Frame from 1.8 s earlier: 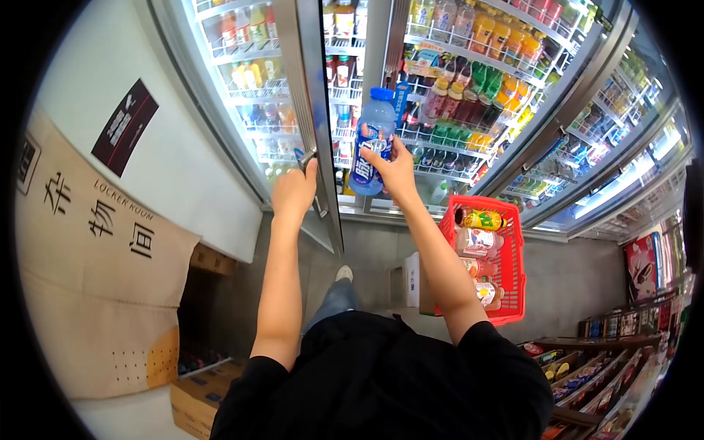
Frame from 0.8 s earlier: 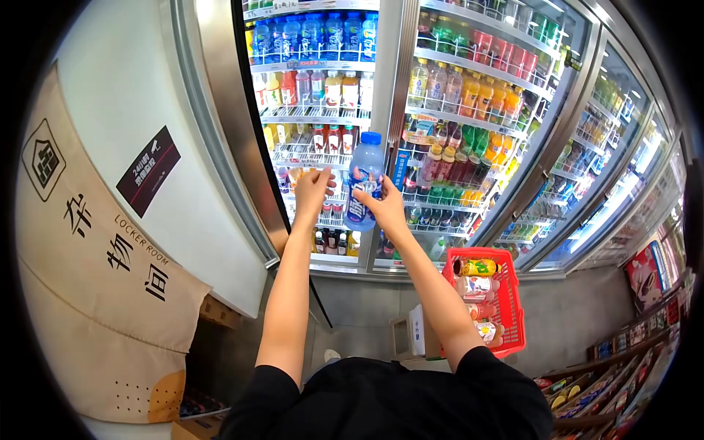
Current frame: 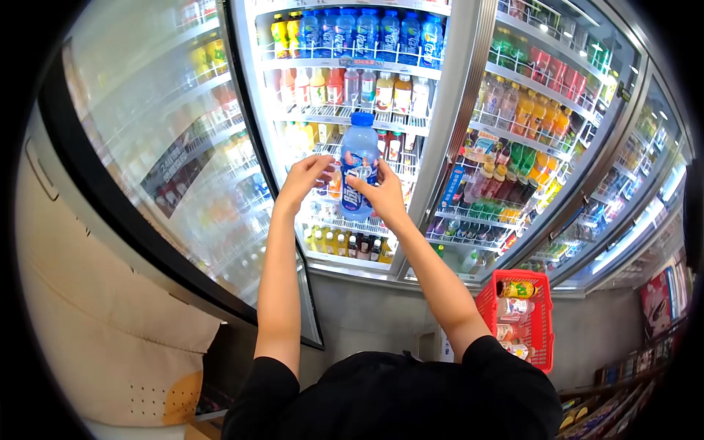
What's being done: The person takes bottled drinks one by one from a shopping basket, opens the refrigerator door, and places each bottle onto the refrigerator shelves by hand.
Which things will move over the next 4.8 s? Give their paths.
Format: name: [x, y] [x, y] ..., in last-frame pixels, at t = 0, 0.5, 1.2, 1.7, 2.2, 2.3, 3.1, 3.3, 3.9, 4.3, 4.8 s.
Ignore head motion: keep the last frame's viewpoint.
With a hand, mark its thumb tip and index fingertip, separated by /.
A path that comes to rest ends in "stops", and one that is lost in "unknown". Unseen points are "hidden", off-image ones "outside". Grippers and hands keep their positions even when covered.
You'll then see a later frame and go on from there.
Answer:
blue sports drink bottle: [359, 165] [336, 134] [334, 82] [322, 44] [320, 18] [324, 18] [323, 25] [324, 26] [325, 30] [347, 34] [347, 34]
left hand: [327, 160]/[332, 165] [301, 150]/[309, 146] [339, 103]/[322, 84] [324, 61]/[310, 48] [321, 32]/[310, 18] [323, 31]/[313, 17] [325, 39]/[317, 28] [328, 41]/[318, 30] [327, 38]/[316, 33] [323, 46]/[312, 35] [337, 75]/[330, 64]
right hand: [353, 181]/[364, 163] [325, 144]/[343, 124] [327, 87]/[347, 75] [313, 51]/[331, 30] [311, 25]/[326, 3] [316, 25]/[332, 2] [314, 25]/[330, 16] [314, 29]/[330, 18] [322, 29]/[330, 17] [327, 43]/[328, 29] [376, 78]/[385, 69]

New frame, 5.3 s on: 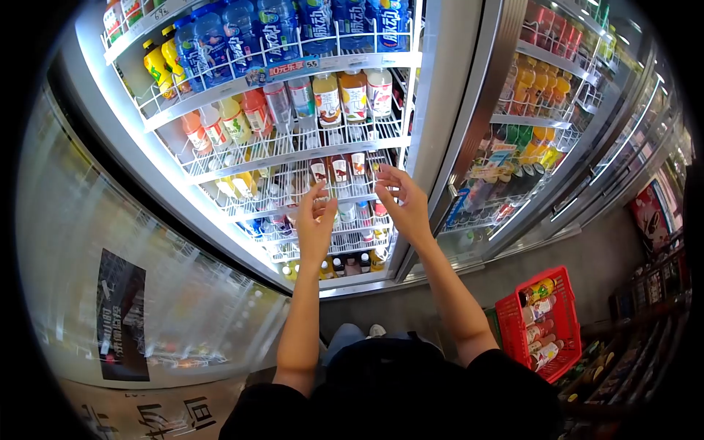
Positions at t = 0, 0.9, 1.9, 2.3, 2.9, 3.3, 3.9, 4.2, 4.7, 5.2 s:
glass refrigerator door: [127, 269] [127, 269] [127, 269] [127, 269] [127, 269] [127, 269] [127, 269] [127, 269] [127, 269] [309, 148]
amber tea bottle with white label: [546, 354] [546, 354] [546, 354] [546, 354] [548, 353] [561, 350] [561, 348] [551, 328] [510, 268] [479, 217]
left hand: [335, 202]/[323, 184] [422, 297]/[421, 277] [551, 355]/[554, 348] [550, 343]/[555, 339] [550, 352]/[546, 351] [563, 348]/[561, 349] [560, 354]/[560, 344] [549, 335]/[549, 320] [484, 260]/[480, 249] [433, 187]/[443, 211]
right hand: [377, 190]/[382, 168] [492, 311]/[511, 292] [566, 368]/[577, 363] [554, 362]/[568, 364] [548, 353]/[550, 358] [562, 355]/[564, 351] [561, 360]/[565, 348] [554, 341]/[558, 325] [513, 282]/[513, 260] [482, 228]/[481, 212]

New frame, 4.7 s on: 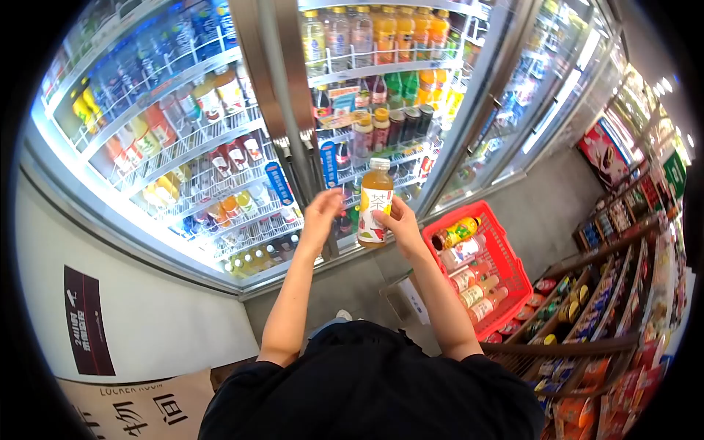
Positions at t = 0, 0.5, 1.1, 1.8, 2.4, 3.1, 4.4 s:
glass refrigerator door: [181, 148] [180, 141] [179, 160] [190, 208] [188, 261] [178, 242] [91, 302]
amber tea bottle with white label: [375, 203] [326, 161] [317, 179] [346, 226] [350, 271] [318, 266] [194, 191]
left hand: [339, 199]/[339, 191] [284, 147]/[300, 165] [286, 148]/[288, 170] [291, 227]/[296, 254] [304, 324]/[328, 316] [248, 292]/[265, 282] [189, 222]/[185, 194]
right hand: [374, 215]/[377, 194] [324, 168]/[327, 155] [313, 188]/[318, 174] [348, 243]/[348, 219] [357, 295]/[350, 261] [326, 292]/[316, 250] [187, 207]/[190, 177]

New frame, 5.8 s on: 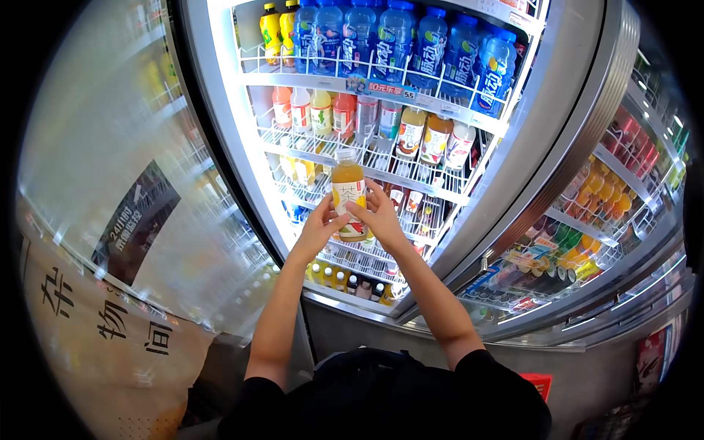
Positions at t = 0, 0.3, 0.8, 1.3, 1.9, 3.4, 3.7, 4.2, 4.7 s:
amber tea bottle with white label: [349, 196] [359, 200] [381, 162] [435, 134] [437, 145] stops
left hand: [349, 217]/[342, 192] [356, 219]/[349, 197] [376, 184]/[371, 160] [426, 150]/[422, 122] [428, 160]/[427, 135] [412, 232]/[413, 218] [430, 262]/[436, 247] [415, 323]/[423, 313] [469, 375]/[477, 367]
right hand: [348, 207]/[362, 181] [358, 210]/[369, 186] [380, 177]/[392, 155] [430, 150]/[450, 127] [433, 157]/[455, 137] [449, 246]/[455, 226] [467, 281]/[477, 261] [458, 346]/[477, 332] [499, 402]/[520, 391]

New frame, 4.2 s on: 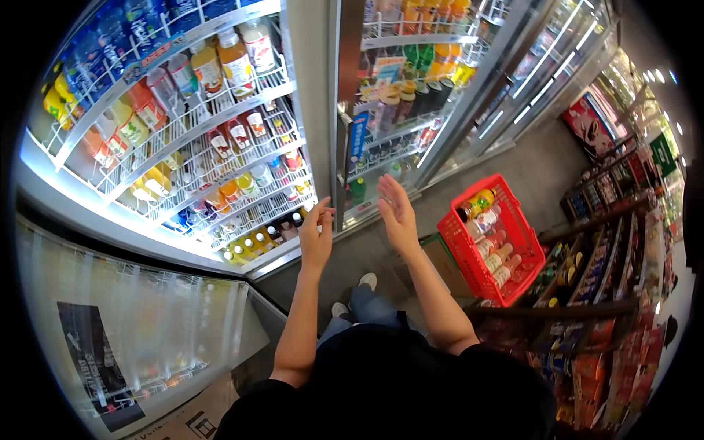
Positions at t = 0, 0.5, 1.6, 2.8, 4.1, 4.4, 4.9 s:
pale yellow lemon drink bottle: [497, 257] [497, 257] [497, 257] [496, 260] [530, 249] [509, 248] [464, 216]
left hand: [328, 213]/[328, 200] [416, 218]/[417, 206] [519, 255]/[519, 251] [499, 244]/[499, 245] [530, 262]/[525, 248] [501, 260]/[503, 250] [452, 229]/[451, 213]
right hand: [380, 202]/[387, 177] [467, 220]/[477, 198] [542, 271]/[546, 266] [508, 241]/[510, 250] [536, 254]/[530, 245] [514, 266]/[510, 251] [474, 235]/[466, 215]

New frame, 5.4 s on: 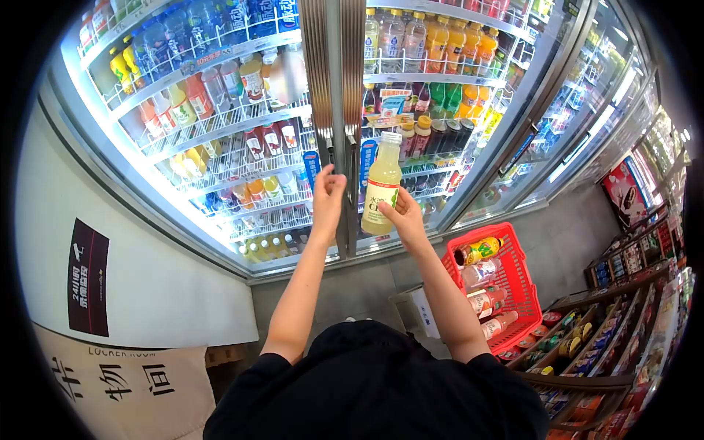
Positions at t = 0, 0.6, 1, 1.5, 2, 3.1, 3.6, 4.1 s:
glass refrigerator door: [215, 132] [220, 127] [216, 132] [219, 159] [218, 239] [143, 280] [107, 322] [84, 329]
pale yellow lemon drink bottle: [382, 185] [361, 166] [373, 191] [375, 202] [369, 254] [297, 250] [256, 257] [217, 238]
left hand: [343, 177]/[333, 167] [329, 138]/[333, 160] [329, 139]/[333, 161] [327, 189]/[338, 210] [311, 288]/[324, 300] [271, 276]/[279, 287] [202, 322]/[208, 320] [198, 264]/[198, 251]
right hand: [380, 204]/[384, 185] [358, 181]/[362, 166] [373, 208]/[374, 193] [378, 223]/[377, 204] [380, 290]/[375, 259] [305, 289]/[300, 257] [263, 293]/[258, 263] [215, 267]/[215, 240]

